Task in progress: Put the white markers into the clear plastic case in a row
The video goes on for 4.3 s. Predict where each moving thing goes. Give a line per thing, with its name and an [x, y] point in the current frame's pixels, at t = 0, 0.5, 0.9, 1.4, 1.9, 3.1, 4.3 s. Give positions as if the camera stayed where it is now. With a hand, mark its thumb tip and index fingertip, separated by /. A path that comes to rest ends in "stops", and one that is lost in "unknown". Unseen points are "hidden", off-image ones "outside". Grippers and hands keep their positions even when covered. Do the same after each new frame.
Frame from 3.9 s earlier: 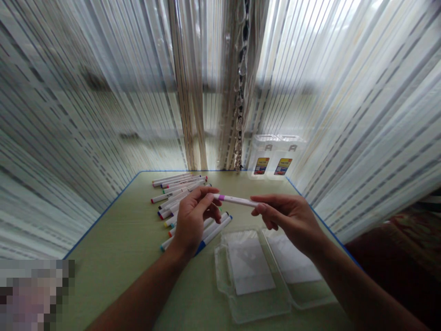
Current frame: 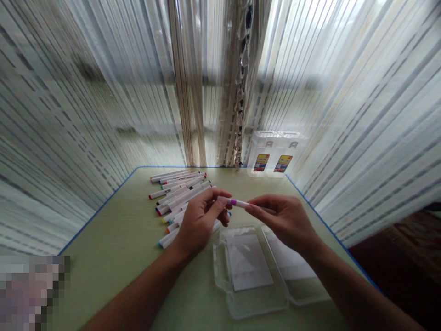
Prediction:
white marker with purple band: [246, 205] [238, 199] [237, 196] [239, 194] [243, 193] [242, 198] [253, 212]
left hand: [229, 198]/[232, 200] [219, 192]/[224, 192] [217, 189]/[220, 189] [216, 187]/[222, 188] [220, 191]/[228, 188] [230, 197]/[228, 199] [241, 217]/[242, 213]
right hand: [245, 210]/[245, 210] [251, 203]/[246, 202] [257, 199]/[249, 197] [263, 191]/[254, 191] [267, 187]/[259, 188] [261, 192]/[255, 195] [240, 217]/[251, 218]

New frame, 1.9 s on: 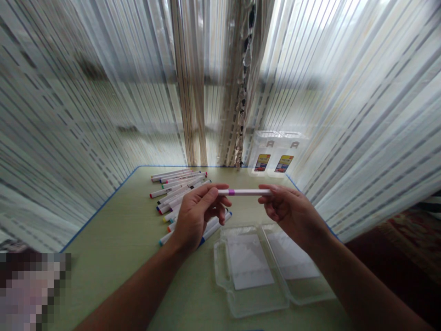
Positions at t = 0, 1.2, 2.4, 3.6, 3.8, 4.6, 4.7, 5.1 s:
white marker with purple band: [245, 192] [243, 197] [254, 211] [238, 200] [238, 198] [240, 193] [240, 192] [244, 191]
left hand: [222, 189]/[229, 188] [232, 196]/[229, 198] [242, 216]/[243, 212] [221, 194]/[224, 194] [220, 192]/[223, 192] [215, 190]/[223, 188] [215, 191]/[224, 188] [222, 192]/[229, 186]
right hand: [268, 187]/[260, 187] [262, 192]/[257, 194] [241, 216]/[252, 217] [252, 203]/[250, 205] [255, 199]/[250, 200] [266, 189]/[256, 190] [266, 189]/[256, 190] [268, 187]/[260, 188]

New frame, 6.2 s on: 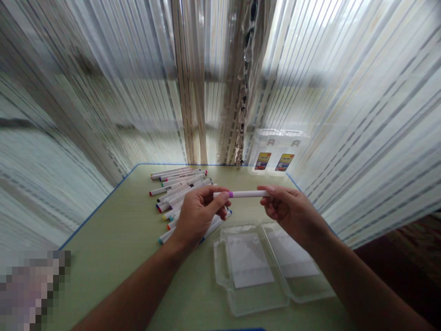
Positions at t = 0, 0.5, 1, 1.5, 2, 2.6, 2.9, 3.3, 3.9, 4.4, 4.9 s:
white marker with purple band: [243, 194] [250, 203] [254, 210] [250, 208] [242, 203] [238, 198] [238, 196] [239, 194] [247, 191] [247, 192] [244, 196]
left hand: [231, 194]/[231, 195] [240, 202]/[239, 202] [245, 210]/[249, 208] [236, 200]/[240, 204] [224, 192]/[228, 197] [218, 188]/[221, 191] [217, 188]/[220, 191] [220, 186]/[222, 190] [224, 191]/[232, 187] [227, 192]/[232, 190] [230, 195]/[230, 194]
right hand: [265, 187]/[258, 189] [247, 207]/[247, 205] [242, 213]/[247, 214] [243, 210]/[246, 216] [247, 208]/[245, 210] [255, 203]/[247, 200] [261, 201]/[251, 195] [265, 193]/[254, 191] [272, 183]/[264, 185] [272, 185]/[264, 186] [261, 192]/[256, 193]

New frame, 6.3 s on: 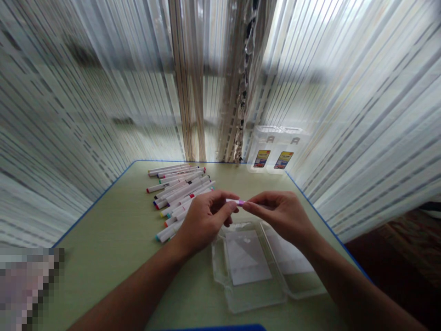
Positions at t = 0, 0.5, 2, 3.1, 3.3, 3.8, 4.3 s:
white marker with purple band: [249, 205] [242, 199] [240, 188] [242, 193] [245, 196] [252, 203] [253, 204]
left hand: [240, 204]/[241, 202] [229, 194]/[231, 195] [215, 185]/[222, 181] [231, 194]/[228, 193] [235, 196]/[229, 196] [246, 210]/[240, 205] [248, 213]/[244, 207]
right hand: [243, 207]/[245, 209] [249, 200]/[247, 205] [266, 184]/[257, 186] [257, 192]/[255, 191] [251, 199]/[251, 196] [243, 207]/[251, 205] [244, 207]/[251, 205]

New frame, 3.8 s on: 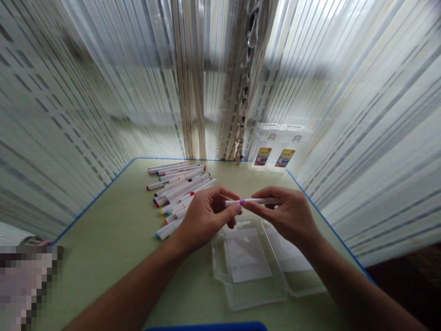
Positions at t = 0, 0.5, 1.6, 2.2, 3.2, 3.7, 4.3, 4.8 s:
white marker with purple band: [253, 201] [254, 202] [236, 189] [236, 188] [236, 188] [235, 189] [230, 191] [229, 198]
left hand: [247, 208]/[241, 203] [248, 212]/[245, 205] [219, 182]/[220, 184] [217, 179]/[220, 183] [217, 177]/[220, 183] [216, 177]/[218, 179] [221, 181]/[216, 170] [227, 182]/[221, 184]
right hand: [244, 205]/[251, 204] [244, 206]/[251, 204] [255, 193]/[250, 191] [258, 188]/[250, 189] [260, 194]/[250, 189] [259, 196]/[249, 190] [246, 205]/[240, 206] [238, 232]/[235, 228]

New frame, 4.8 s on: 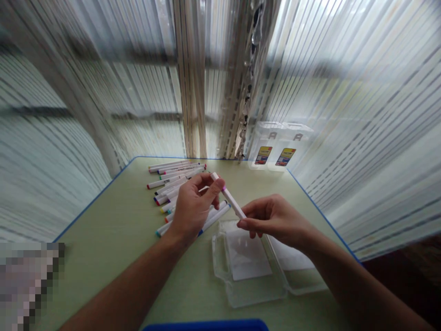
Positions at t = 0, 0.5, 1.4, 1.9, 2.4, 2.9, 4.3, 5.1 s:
white marker with purple band: [229, 197] [230, 198] [232, 194] [245, 200] [252, 216] [246, 209] [243, 201] [257, 194]
left hand: [228, 181]/[222, 183] [240, 195]/[230, 194] [234, 186]/[234, 183] [251, 210]/[252, 198] [259, 225]/[265, 211] [254, 221]/[258, 206] [250, 213]/[246, 197] [243, 206]/[242, 203]
right hand: [239, 230]/[236, 226] [239, 219]/[239, 230] [239, 215]/[233, 210] [238, 219]/[233, 216] [243, 215]/[237, 210] [244, 211]/[238, 207] [242, 210]/[237, 206] [263, 192]/[265, 187]

